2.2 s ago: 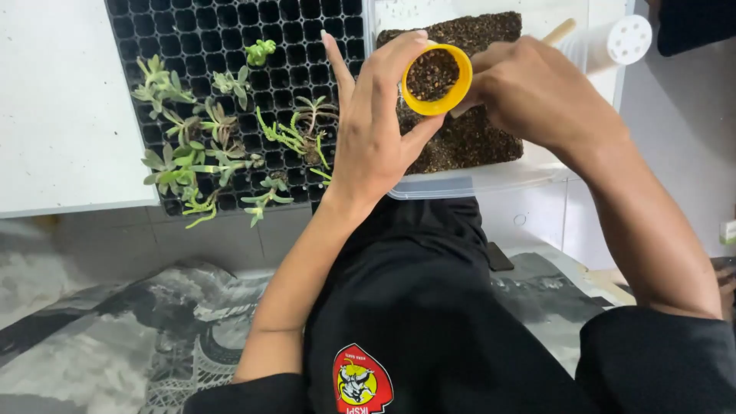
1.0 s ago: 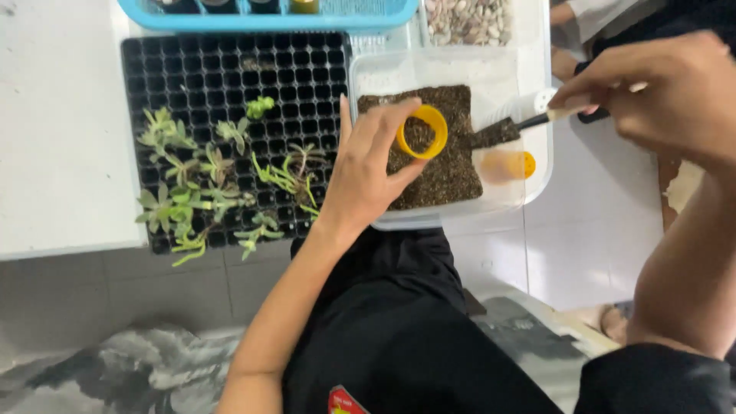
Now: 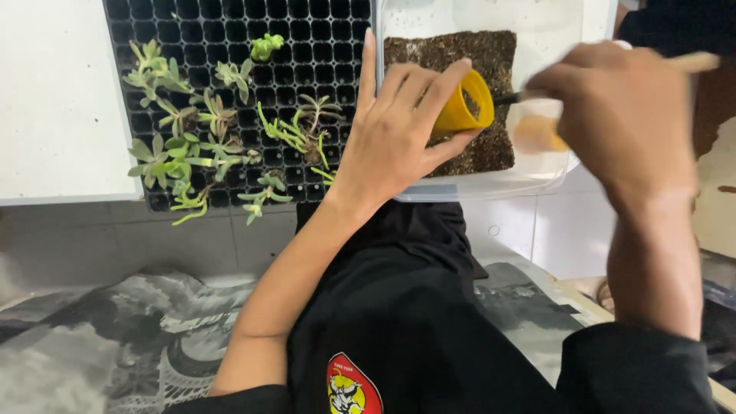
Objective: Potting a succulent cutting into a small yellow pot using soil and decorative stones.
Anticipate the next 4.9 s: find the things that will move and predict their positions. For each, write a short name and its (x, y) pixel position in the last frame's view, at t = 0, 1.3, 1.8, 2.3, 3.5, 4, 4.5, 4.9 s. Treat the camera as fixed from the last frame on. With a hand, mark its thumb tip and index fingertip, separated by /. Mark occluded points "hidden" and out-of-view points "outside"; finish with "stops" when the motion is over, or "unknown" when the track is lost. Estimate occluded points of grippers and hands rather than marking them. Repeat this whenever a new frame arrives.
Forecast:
small yellow pot: (466, 102) (466, 82) (471, 94) (462, 83) (463, 83) (463, 87) (461, 83) (457, 79)
mini trowel with wooden handle: (552, 90) (614, 100) (580, 59) (650, 42) (478, 124) (483, 127) (549, 111) (614, 91)
left hand: (478, 127)/(467, 67) (465, 118)/(454, 52) (474, 124)/(466, 57) (460, 109)/(449, 53) (461, 113)/(449, 55) (457, 117)/(446, 56) (459, 119)/(440, 53) (456, 115)/(439, 52)
right hand: (575, 95)/(532, 85) (641, 72)/(610, 89) (593, 30)/(578, 49) (660, 71)/(639, 32) (498, 126)/(488, 122) (473, 136)/(466, 136) (546, 105)/(536, 103) (622, 75)/(610, 83)

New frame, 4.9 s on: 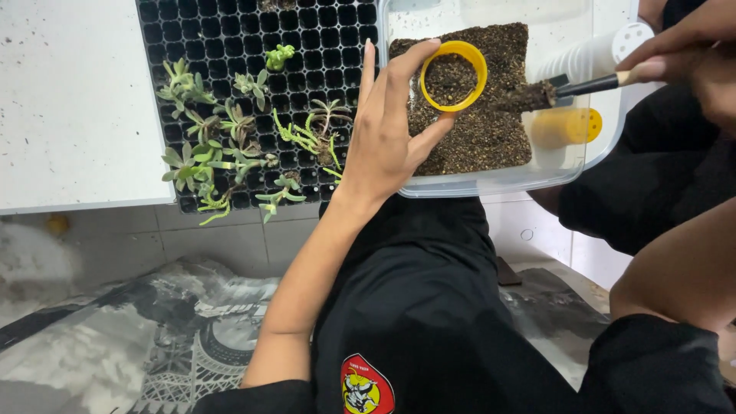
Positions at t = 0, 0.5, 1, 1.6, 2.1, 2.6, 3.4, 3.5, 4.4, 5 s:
small yellow pot: (453, 76) (467, 91) (463, 91) (465, 86) (458, 94) (458, 82) (469, 102) (472, 98) (481, 104) (485, 102)
mini trowel with wooden handle: (627, 78) (589, 53) (618, 48) (502, 122) (491, 123) (580, 114) (583, 79) (615, 82) (530, 139) (513, 153)
left hand: (457, 112)/(431, 51) (476, 125)/(450, 56) (468, 119)/(449, 67) (466, 111)/(448, 62) (465, 116)/(442, 62) (461, 115)/(440, 58) (481, 135)/(459, 62) (481, 132)/(460, 61) (475, 131)/(474, 110) (478, 131)/(472, 108)
right hand: (634, 61)/(622, 70) (587, 37)/(586, 43) (609, 44)/(617, 44) (483, 136)/(486, 118) (490, 131)/(491, 127) (581, 108)/(571, 105) (604, 60)/(590, 68) (616, 68)/(623, 71) (527, 143)/(518, 134) (506, 145)/(495, 133)

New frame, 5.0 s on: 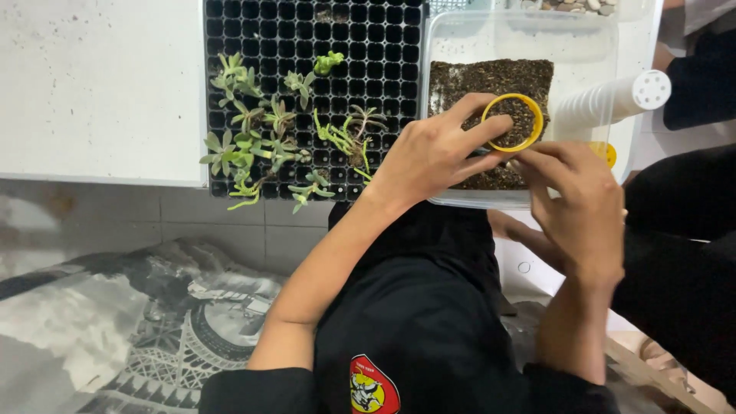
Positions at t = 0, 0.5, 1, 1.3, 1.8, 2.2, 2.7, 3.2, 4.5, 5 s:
small yellow pot: (512, 123) (504, 124) (506, 119) (508, 121) (508, 117) (508, 120) (507, 118) (509, 118) (509, 118) (525, 106)
mini trowel with wooden handle: (531, 173) (527, 175) (534, 174) (534, 179) (520, 156) (539, 169) (537, 165) (537, 166) (525, 166) (526, 166)
left hand: (502, 149)/(501, 126) (498, 154)/(508, 118) (495, 150)/(501, 115) (491, 153)/(500, 118) (496, 148)/(503, 114) (496, 147)/(502, 114) (497, 149)/(504, 115) (498, 145)/(506, 116) (496, 148)/(498, 116) (489, 154)/(485, 118)
right hand: (526, 164)/(517, 152) (521, 160)/(515, 148) (520, 165)/(520, 144) (519, 174)/(515, 146) (511, 180)/(502, 145) (523, 177)/(517, 143) (519, 169)/(516, 145) (519, 167)/(520, 145) (502, 192)/(530, 157) (371, 36)/(362, 58)

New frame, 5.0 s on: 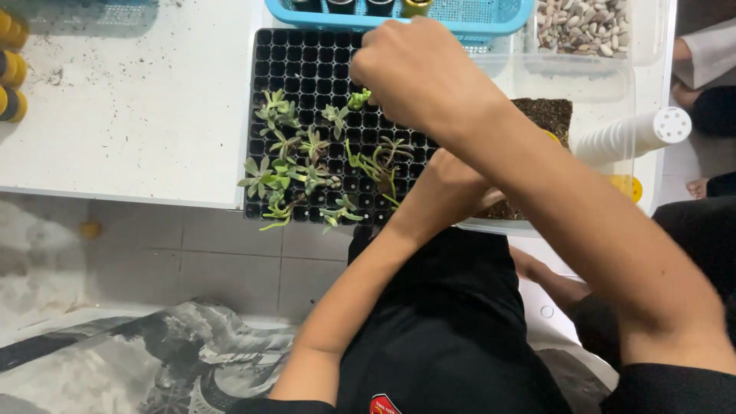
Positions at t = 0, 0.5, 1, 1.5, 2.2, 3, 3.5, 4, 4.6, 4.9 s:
small yellow pot: (553, 138) (546, 145) (538, 153) (542, 151) (536, 153) (537, 153) (543, 150) (541, 147) stops
mini trowel with wooden handle: (555, 198) (556, 199) (556, 199) (556, 199) (556, 199) (556, 199) (556, 199) (556, 199) (560, 200) (587, 198)
bright green succulent cutting: (359, 99) (354, 100) (429, 66) (613, 138) (561, 148) (551, 149) (577, 141) (589, 140) (586, 128) (579, 132)
left hand: (518, 185)/(514, 149) (520, 183)/(499, 157) (532, 180)/(528, 153) (530, 177)/(541, 149) (527, 182)/(535, 131) (529, 179)/(543, 131) (528, 175)/(548, 135) (533, 176)/(554, 135) (538, 168)/(568, 131) (533, 171)/(557, 136)
right hand: (406, 73)/(397, 92) (374, 82)/(363, 86) (442, 64)/(442, 53) (606, 146)/(613, 127) (565, 159)/(564, 140) (564, 154)/(556, 138) (572, 152)/(578, 94) (573, 150)/(606, 76) (550, 199)/(551, 191) (577, 200)/(562, 181)

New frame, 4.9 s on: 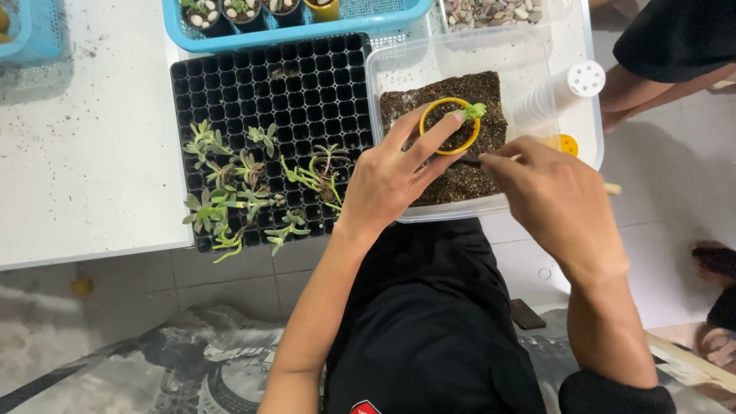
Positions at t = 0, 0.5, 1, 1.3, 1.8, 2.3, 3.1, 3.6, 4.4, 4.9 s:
mini trowel with wooden handle: (517, 169) (536, 168) (551, 146) (563, 195) (498, 194) (538, 196) (552, 170) (546, 168) (542, 159) (548, 150)
bright green succulent cutting: (471, 113) (465, 127) (470, 134) (468, 124) (475, 124) (471, 127) stops
left hand: (453, 155)/(455, 120) (454, 154)/(451, 133) (451, 157)/(456, 133) (451, 155)/(456, 125) (452, 171)/(459, 130) (452, 167)/(454, 129) (456, 163)/(449, 123) (455, 158)/(454, 128) stops
right hand: (502, 175)/(484, 158) (537, 165)/(532, 145) (537, 150)/(534, 130) (558, 200)/(554, 185) (499, 202)/(488, 182) (541, 211)/(528, 189) (543, 176)/(539, 165) (549, 173)/(541, 157) (549, 165)/(538, 145) (539, 173)/(532, 151)

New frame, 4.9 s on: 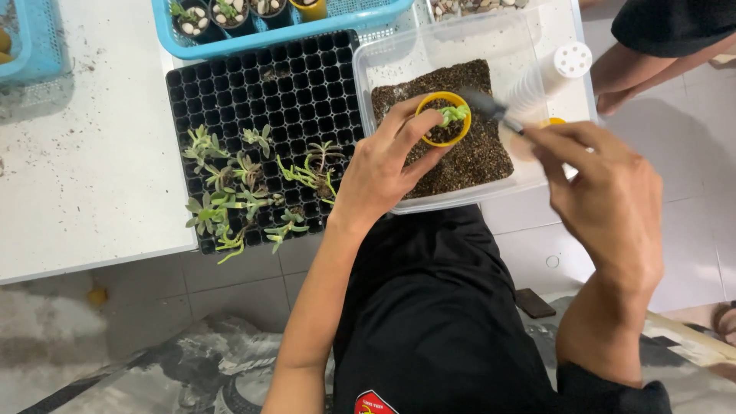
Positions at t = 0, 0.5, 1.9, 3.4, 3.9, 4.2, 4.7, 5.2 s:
mini trowel with wooden handle: (535, 137) (528, 151) (498, 160) stops
bright green succulent cutting: (453, 115) (453, 115) (456, 120) (442, 117) (442, 113) (443, 118) (446, 123) (451, 131)
left hand: (441, 148)/(439, 122) (443, 148)/(439, 122) (443, 150)/(439, 120) (440, 151)/(425, 92) (440, 149)/(424, 87) (441, 151)/(422, 91) (442, 163)/(418, 103) (443, 163)/(410, 102)
right hand: (527, 160)/(518, 138) (529, 159)/(518, 143) (589, 115)/(589, 93) unknown

